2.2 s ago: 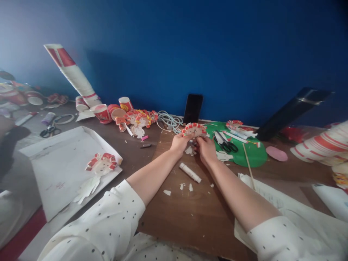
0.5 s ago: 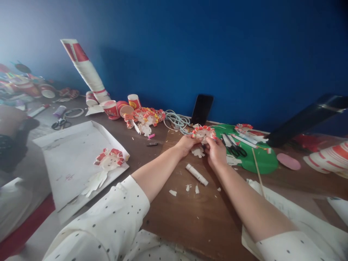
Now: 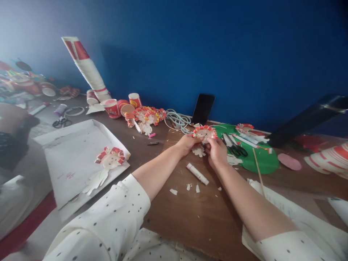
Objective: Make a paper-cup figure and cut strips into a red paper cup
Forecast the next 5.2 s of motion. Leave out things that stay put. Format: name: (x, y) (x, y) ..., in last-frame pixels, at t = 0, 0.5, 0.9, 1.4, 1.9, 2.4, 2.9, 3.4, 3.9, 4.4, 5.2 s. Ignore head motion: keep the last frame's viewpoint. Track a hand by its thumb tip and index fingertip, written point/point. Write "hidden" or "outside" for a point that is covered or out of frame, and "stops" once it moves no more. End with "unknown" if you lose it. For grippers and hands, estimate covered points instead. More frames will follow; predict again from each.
right hand: (208, 138)/(209, 140) (202, 137)/(203, 141) (203, 138)/(203, 140) (204, 139)/(203, 142) (203, 137)/(202, 140) (203, 138)/(203, 140) (203, 139)/(206, 142) (200, 137)/(200, 140) (200, 137)/(201, 142) unknown

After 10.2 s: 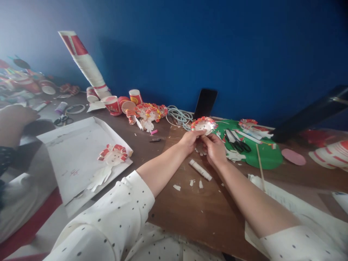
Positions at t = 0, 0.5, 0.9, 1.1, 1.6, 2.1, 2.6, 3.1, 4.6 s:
right hand: (202, 134)/(203, 137) (201, 137)/(204, 139) (201, 139)/(206, 140) (202, 136)/(206, 139) (206, 132)/(207, 136) (206, 134)/(209, 139) (208, 132)/(209, 134) stops

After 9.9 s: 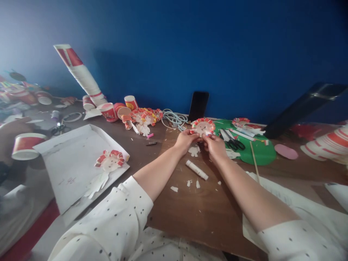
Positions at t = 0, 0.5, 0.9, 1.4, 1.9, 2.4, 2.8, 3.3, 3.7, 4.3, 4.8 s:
round paper-cup figure head with red fringe: (203, 127) (202, 127) (202, 128) (202, 128) (199, 125) (199, 125) (197, 124) stops
black-handled scissors: (234, 142) (234, 142) (234, 142) (234, 142) (232, 135) (230, 141) (231, 139) (231, 140) (232, 140) (233, 141) (229, 132)
left hand: (201, 134)/(197, 132) (202, 135)/(197, 133) (202, 136)/(197, 134) (201, 134)/(198, 134) (197, 131)/(195, 132) stops
right hand: (202, 134)/(204, 137) (202, 135)/(203, 137) (203, 135)/(203, 137) (201, 135)/(203, 138) (226, 139)/(229, 138) (227, 146)/(228, 142) (227, 147)/(228, 142) (225, 142)/(230, 144) (225, 143)/(231, 146) (232, 147)/(232, 145) (227, 134)/(225, 128)

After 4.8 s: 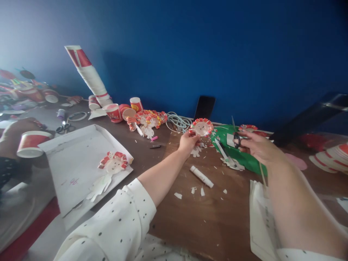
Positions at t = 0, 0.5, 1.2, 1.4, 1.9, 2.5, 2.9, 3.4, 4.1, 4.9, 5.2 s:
round paper-cup figure head with red fringe: (202, 128) (199, 126) (204, 126) (204, 126) (204, 130) (204, 132) (206, 134) (205, 134) (206, 138) stops
black-handled scissors: (237, 138) (222, 147) (215, 147) (213, 146) (215, 147) (217, 147) (216, 145) (214, 144) (216, 148) stops
left hand: (201, 135)/(197, 134) (195, 133)/(196, 133) (198, 133)/(199, 134) (199, 134)/(199, 134) (202, 135)/(201, 136) (203, 136)/(202, 138) (205, 137)/(203, 139) (204, 137)/(202, 139) stops
right hand: (234, 140)/(232, 135) (222, 155)/(216, 147) (214, 150)/(209, 145) (211, 150)/(207, 144) (213, 151)/(209, 144) (216, 153)/(212, 145) (217, 150)/(213, 147) (214, 149)/(212, 150) (217, 152)/(213, 152) (219, 155)/(215, 152) (215, 153)/(212, 150)

